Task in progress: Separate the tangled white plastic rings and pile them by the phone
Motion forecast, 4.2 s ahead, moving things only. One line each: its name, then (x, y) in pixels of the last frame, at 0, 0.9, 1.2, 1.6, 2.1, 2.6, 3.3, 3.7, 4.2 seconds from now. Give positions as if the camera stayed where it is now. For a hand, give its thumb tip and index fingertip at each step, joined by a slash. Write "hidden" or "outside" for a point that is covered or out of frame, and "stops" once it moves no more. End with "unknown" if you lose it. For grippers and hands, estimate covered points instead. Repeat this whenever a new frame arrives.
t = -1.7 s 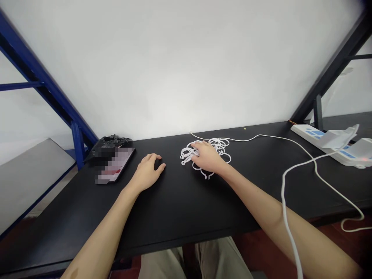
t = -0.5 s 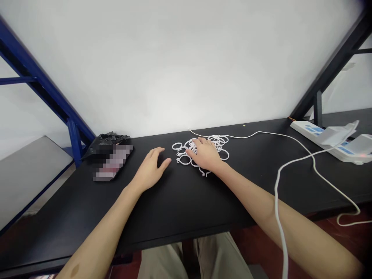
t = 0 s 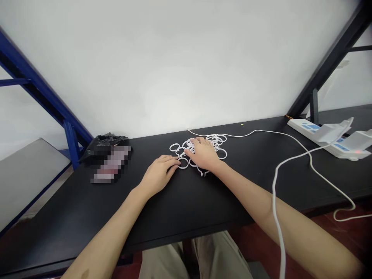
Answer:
white plastic ring: (182, 163) (172, 152) (170, 152) (165, 156) (167, 162) (171, 158) (173, 161) (173, 161) (155, 153)
left hand: (177, 165)/(181, 164) (165, 152)/(168, 150) (164, 147)/(171, 147) (175, 157)/(174, 150) (171, 167)/(174, 147) (174, 163)/(175, 151) (178, 166)/(179, 159) (178, 167)/(178, 161) (159, 155)/(156, 145)
right hand: (186, 149)/(190, 141) (174, 153)/(174, 160) (170, 155)/(173, 163) (168, 165)/(167, 169) (171, 162)/(166, 160) (173, 154)/(171, 154) (173, 153)/(173, 158) (172, 153)/(175, 159) (174, 155)/(174, 148)

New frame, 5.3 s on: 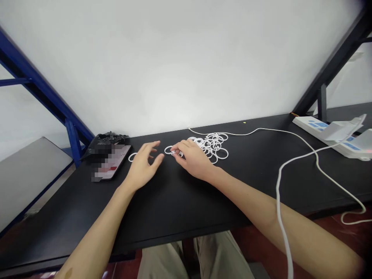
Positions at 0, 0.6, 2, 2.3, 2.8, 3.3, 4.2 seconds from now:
white plastic ring: (176, 153) (168, 157) (166, 154) (156, 147) (168, 157) (169, 159) (138, 153)
left hand: (161, 155)/(161, 142) (176, 163)/(176, 151) (173, 162)/(169, 149) (164, 153)/(157, 140) (174, 162)/(173, 150) (175, 163)/(172, 153) (141, 156)/(136, 148)
right hand: (175, 153)/(172, 152) (170, 155)/(167, 153) (174, 156)/(174, 156) (176, 156)/(176, 156) (171, 155)/(168, 154) (171, 154)/(165, 158) (180, 159)/(176, 161)

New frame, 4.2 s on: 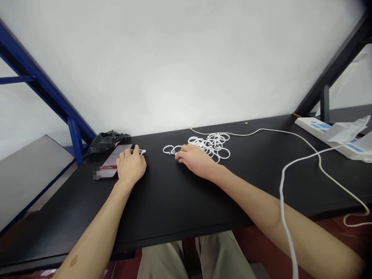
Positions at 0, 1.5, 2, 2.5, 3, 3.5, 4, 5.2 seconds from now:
white plastic ring: hidden (173, 159) (165, 158) (165, 156) (164, 157) (162, 156) (170, 149) (172, 157)
white plastic ring: hidden (173, 170) (161, 154) (156, 150) (154, 149) (154, 150) (159, 155) (174, 164)
left hand: (142, 155)/(137, 147) (176, 163)/(175, 164) (159, 150)/(160, 150) (152, 145)/(154, 147) (151, 143)/(150, 147) (150, 144)/(151, 146) (160, 149)/(160, 152) (176, 164)/(177, 151)
right hand: (181, 159)/(178, 161) (176, 155)/(172, 154) (173, 159)/(170, 160) (174, 160)/(170, 160) (173, 165)/(168, 166) (168, 162)/(169, 165) (177, 154)/(174, 151) (175, 152)/(173, 158)

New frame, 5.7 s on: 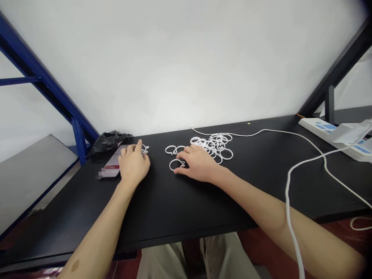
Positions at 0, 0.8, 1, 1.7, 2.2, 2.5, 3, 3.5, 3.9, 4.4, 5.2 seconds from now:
white plastic ring: (176, 165) (172, 161) (172, 160) (173, 161) (139, 147) (140, 151) (143, 158) stops
white plastic ring: (181, 150) (181, 150) (181, 150) (181, 150) (181, 150) (178, 155) (175, 158) (173, 158) (173, 161) (145, 147) (152, 147)
white plastic ring: (171, 150) (171, 150) (171, 150) (171, 150) (171, 150) (171, 150) (171, 150) (171, 150) (171, 150) (171, 150) (171, 163)
left hand: (145, 152)/(144, 140) (177, 164)/(177, 155) (178, 165)/(177, 155) (181, 166)/(177, 160) (145, 148)/(136, 141) (154, 149)/(145, 141) (177, 166)/(180, 152) (177, 163)/(177, 153) (178, 163)/(178, 158) (148, 148)/(144, 139) (168, 158)/(173, 162)
right hand: (175, 170)/(177, 160) (178, 158)/(172, 158) (176, 158)/(173, 159) (177, 155)/(174, 161) (181, 160)/(177, 155) (182, 159)/(174, 152) (175, 161)/(173, 158) (176, 156)/(173, 155) (177, 153)/(176, 159) (176, 162)/(171, 153) (174, 157)/(171, 161)

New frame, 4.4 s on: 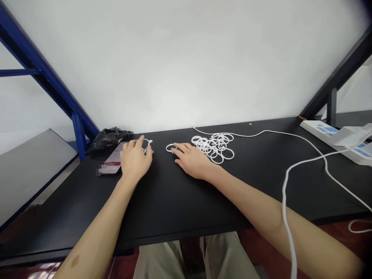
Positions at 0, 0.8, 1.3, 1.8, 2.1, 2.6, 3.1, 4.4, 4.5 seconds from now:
white plastic ring: (146, 144) (154, 144) stops
white plastic ring: (171, 148) (172, 161) (173, 164) (176, 159) (171, 153) (150, 149) (146, 143) stops
white plastic ring: hidden hidden hidden hidden hidden (198, 146) (177, 149) (174, 159) (168, 155)
left hand: (150, 146)/(145, 137) (169, 156)/(174, 160) (171, 159)/(174, 166) (180, 165)/(180, 153) (176, 158)/(174, 147) (154, 150)/(151, 141) (174, 159)/(173, 142) (180, 164)/(178, 155) (174, 157)/(172, 148)
right hand: (177, 160)/(172, 151) (176, 155)/(172, 159) (173, 158)/(170, 159) (178, 151)/(177, 156) (183, 143)/(180, 141) (198, 146)/(200, 144) (182, 152)/(178, 154) (176, 153)/(175, 155) (178, 150)/(178, 147)

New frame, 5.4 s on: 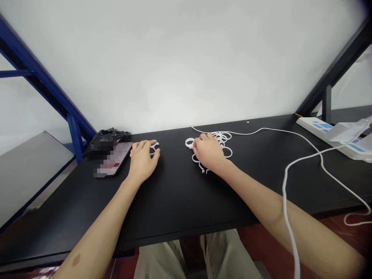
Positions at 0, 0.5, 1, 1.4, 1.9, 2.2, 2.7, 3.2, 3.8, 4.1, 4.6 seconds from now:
white plastic ring: (191, 143) (175, 153) (169, 151) (172, 153) (174, 157) (175, 159) (170, 153) (147, 146) hidden hidden hidden
white plastic ring: hidden hidden hidden (189, 143) (189, 143) (189, 143) (189, 144) (189, 145) (184, 150) (180, 147) (177, 153)
left hand: (158, 149)/(157, 143) (175, 157)/(173, 146) (178, 162)/(177, 149) (177, 163)/(179, 154) (176, 162)/(179, 152) (176, 164)/(180, 152) (174, 157)/(174, 143) (154, 150)/(145, 140) (165, 151)/(165, 146) (175, 158)/(176, 149) (174, 158)/(174, 157)
right hand: (195, 146)/(196, 147) (176, 150)/(175, 151) (174, 152)/(170, 152) (172, 158)/(169, 149) (172, 156)/(173, 155) (173, 155)/(173, 156) (175, 150)/(176, 146) (190, 150)/(190, 148) (186, 151)/(188, 150) (182, 153)/(183, 151) (179, 157)/(181, 155)

